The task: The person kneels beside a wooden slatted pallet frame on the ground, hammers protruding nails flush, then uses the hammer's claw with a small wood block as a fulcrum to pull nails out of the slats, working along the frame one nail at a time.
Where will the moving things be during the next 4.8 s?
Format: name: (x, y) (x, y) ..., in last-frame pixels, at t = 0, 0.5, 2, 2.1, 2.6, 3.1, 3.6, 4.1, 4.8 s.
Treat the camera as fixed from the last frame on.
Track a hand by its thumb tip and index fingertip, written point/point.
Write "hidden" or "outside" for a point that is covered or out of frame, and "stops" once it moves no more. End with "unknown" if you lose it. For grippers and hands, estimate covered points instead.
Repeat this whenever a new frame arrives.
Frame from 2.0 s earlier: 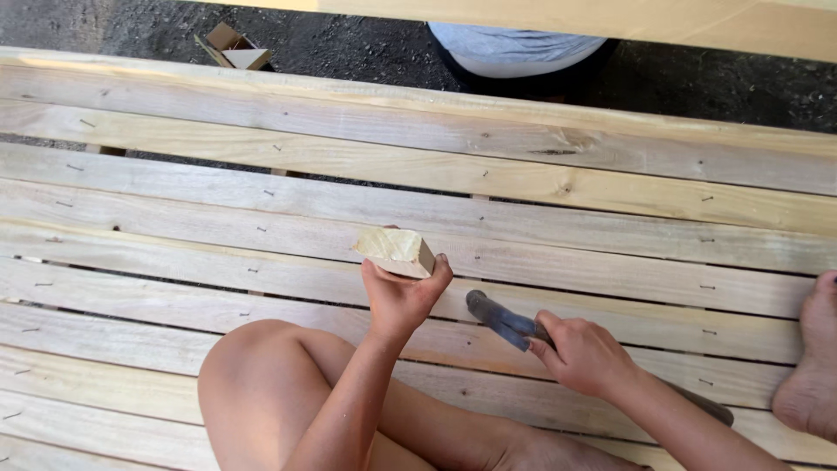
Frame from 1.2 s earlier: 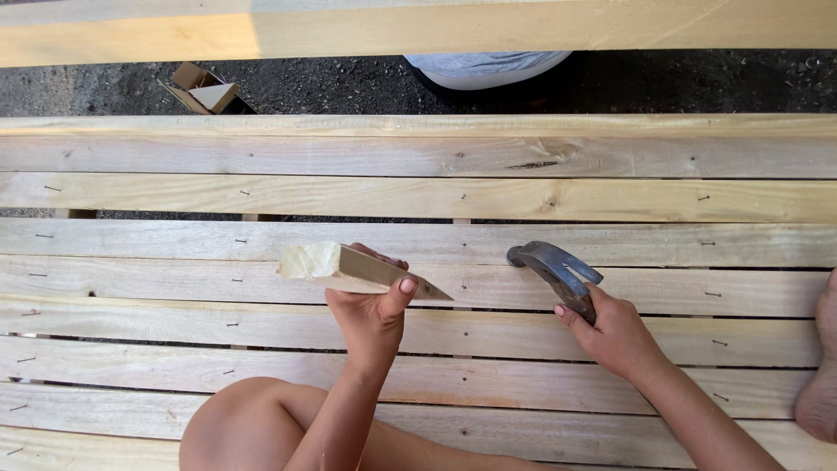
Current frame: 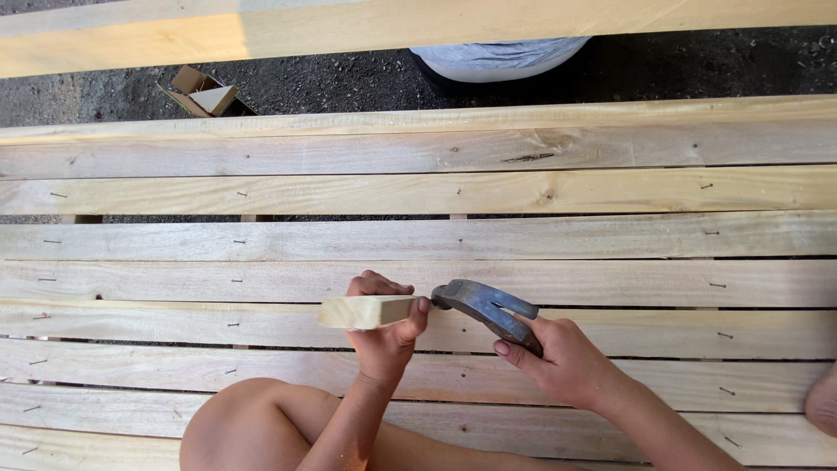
pointed wooden wedge: (374, 311) (366, 320) (364, 314) (363, 313) (367, 308) (382, 307) (387, 306) stops
claw hammer with wooden handle: (543, 355) (570, 338) (561, 355) (541, 364) (569, 354) (582, 342) (579, 393) (614, 339) (547, 322)
left hand: (430, 299)/(395, 291) (418, 297)/(386, 295) (411, 291)/(385, 292) (408, 290)/(383, 292) (412, 287)/(388, 289) (428, 289)/(401, 292) (434, 292)/(406, 288) stops
right hand: (505, 345)/(517, 343) (522, 330)/(545, 339) (516, 345)/(537, 353) (505, 354)/(523, 359) (513, 335)/(532, 353) (537, 331)/(532, 320) (499, 394)/(496, 354) (549, 324)/(563, 314) (518, 313)/(525, 302)

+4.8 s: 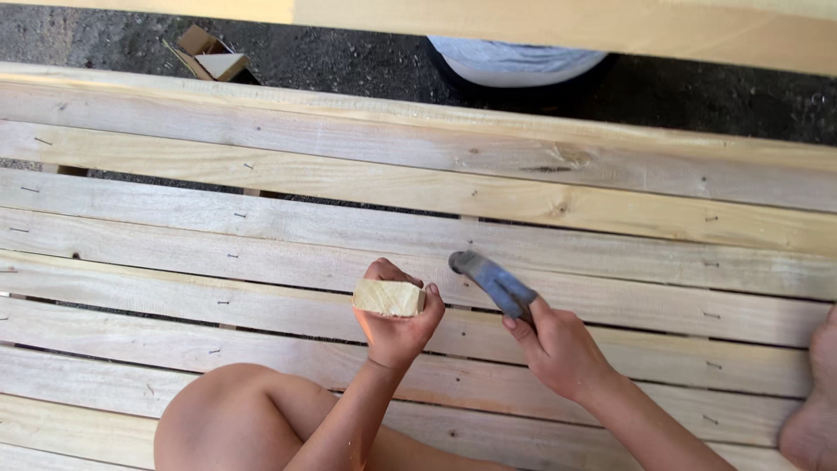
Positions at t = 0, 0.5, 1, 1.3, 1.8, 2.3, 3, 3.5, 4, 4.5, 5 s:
pointed wooden wedge: (390, 298) (392, 292) (396, 288) (396, 283) (401, 280) (311, 275) (350, 264) (355, 259) (346, 261) (351, 267) (350, 258)
claw hammer with wooden handle: (541, 335) (534, 313) (571, 322) (547, 340) (547, 336) (577, 299) (571, 319) (620, 322) (641, 317) stops
left hand: (436, 287)/(410, 287) (437, 282)/(412, 283) (439, 283)/(411, 286) (439, 276)/(412, 278) (441, 274)/(415, 276) (369, 249)/(335, 252) (401, 244)/(374, 243) (406, 241)/(379, 242) (395, 240)/(368, 242) (404, 247)/(376, 246) (398, 240)/(371, 242)
right hand: (514, 322)/(520, 313) (512, 302)/(524, 298) (541, 309)/(547, 300) (508, 313)/(522, 317) (514, 321)/(526, 318) (545, 280)/(557, 286) (536, 295)/(544, 299) (577, 288)/(603, 285) (465, 248)/(476, 230) stops

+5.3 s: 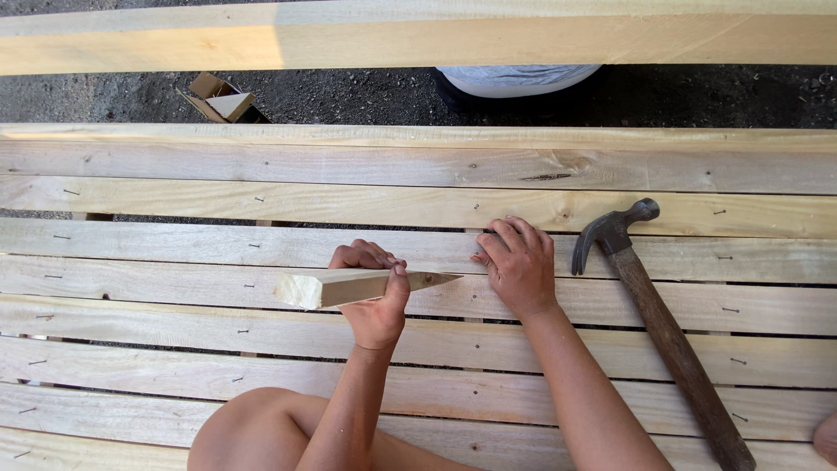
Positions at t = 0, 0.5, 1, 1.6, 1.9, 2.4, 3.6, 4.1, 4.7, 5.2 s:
pointed wooden wedge: (353, 287) (374, 268) (389, 258) (377, 268) (380, 269) (359, 268) (414, 271) (376, 279) (353, 303) (347, 294)
claw hammer with wooden handle: (658, 318) (657, 320) (594, 342) (516, 363) (527, 350) (481, 360) (614, 361) (634, 291) (584, 309) (572, 302)
left hand: (398, 263)/(371, 265) (420, 255)/(394, 256) (435, 247)/(414, 249) (424, 251)/(398, 254) (426, 253)/(399, 255) (403, 251)/(381, 254) (456, 257)/(421, 241) (420, 260)/(395, 264) (402, 275)/(377, 278) (405, 271)/(377, 273)
right hand: (479, 255)/(482, 242) (596, 267)/(637, 248) (569, 301)/(566, 305) (497, 326)/(501, 339) (507, 323)/(511, 334) (477, 329)/(483, 342) (540, 351)/(540, 288) (595, 281)/(617, 239) (556, 293)/(574, 289) (539, 291)/(561, 272)

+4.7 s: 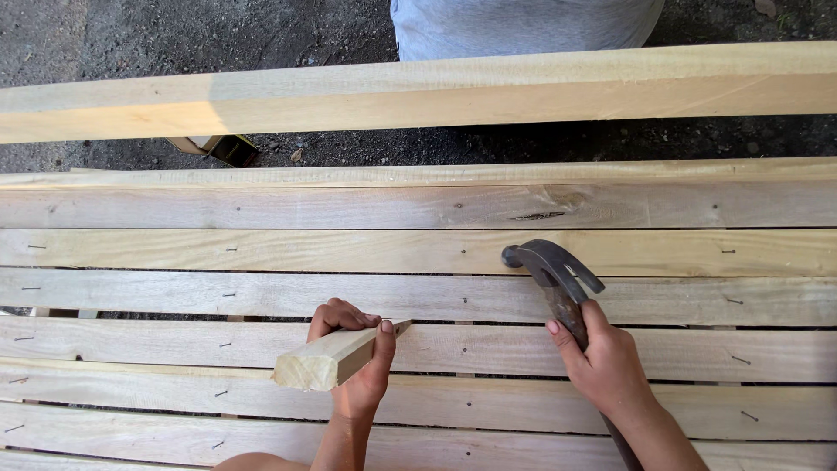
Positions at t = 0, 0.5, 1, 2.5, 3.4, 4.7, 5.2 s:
pointed wooden wedge: (337, 356) (332, 342) (335, 343) (321, 292) (353, 237) (374, 237) (374, 238)
claw hammer with wooden handle: (583, 347) (572, 337) (571, 339) (582, 338) (598, 331) (564, 300) (536, 311)
left hand: (389, 321)/(361, 326) (392, 312)/(363, 317) (393, 312)/(364, 318) (382, 261)/(344, 266) (409, 211)/(372, 216) (435, 216)/(398, 215) (435, 217)/(398, 216)
right hand: (554, 325)/(573, 319) (536, 322)/(559, 299) (539, 321)/(564, 299) (542, 312)/(559, 297) (569, 313)/(576, 316) (535, 272)/(526, 278) (522, 285)/(508, 289)

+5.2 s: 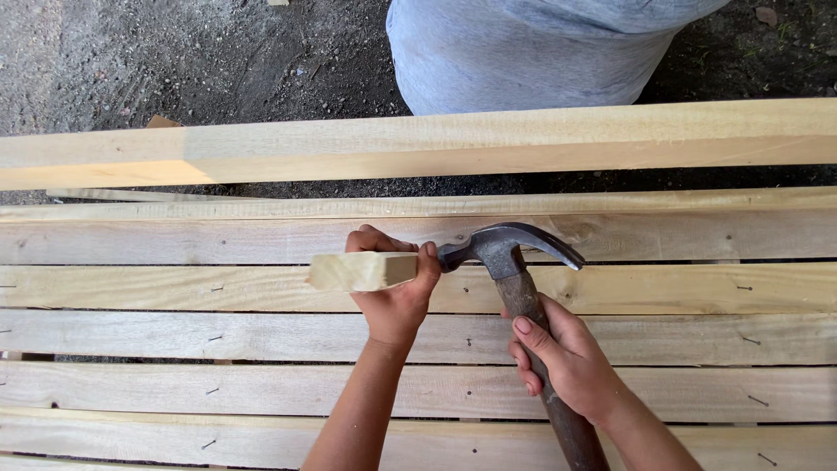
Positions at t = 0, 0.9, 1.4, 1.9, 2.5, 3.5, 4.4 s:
pointed wooden wedge: (370, 271) (369, 264) (387, 279) (399, 242) (359, 242) (363, 371) (378, 308)
claw hammer with wooden handle: (541, 343) (577, 327) (586, 353) (642, 364) (581, 350) (575, 366) (600, 401)
left hand: (434, 247)/(395, 247) (431, 247)/(394, 243) (445, 261)/(405, 252) (448, 245)/(420, 239) (414, 243)/(391, 234) (435, 335)/(401, 322) (443, 291)/(411, 289)
right hand: (526, 316)/(511, 317) (549, 298)/(536, 297) (561, 330)/(552, 323) (575, 345)/(585, 306) (549, 330)/(563, 321) (542, 347)/(555, 325) (557, 388)/(573, 341)

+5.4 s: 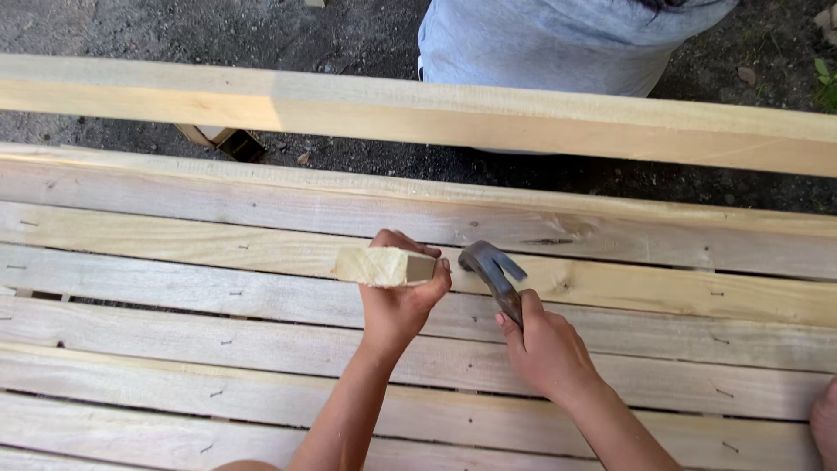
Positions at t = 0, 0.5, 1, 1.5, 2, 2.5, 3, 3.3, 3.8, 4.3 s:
pointed wooden wedge: (388, 267) (412, 271) (371, 287) (375, 302) (358, 305) (363, 314) (360, 344) (357, 336) (351, 331) (298, 327)
claw hammer with wooden handle: (528, 334) (544, 341) (567, 332) (567, 357) (593, 368) (584, 386) (535, 418) (596, 391) (589, 377) (592, 379)
left hand: (446, 264)/(417, 256) (458, 269)/(433, 263) (430, 281)/(404, 278) (437, 291)/(411, 285) (429, 291)/(400, 286) (425, 322)/(400, 314) (424, 332)/(396, 326) (422, 330)/(396, 322) (420, 328)/(395, 323) (378, 305)/(342, 299)
right hand: (500, 316)/(522, 309) (513, 310)/(531, 310) (539, 295)/(559, 298) (531, 314)/(546, 322) (550, 339)/(561, 352) (547, 358)/(551, 365) (513, 401)/(510, 405) (568, 367)/(571, 376) (555, 357)/(569, 353) (563, 355)/(571, 360)

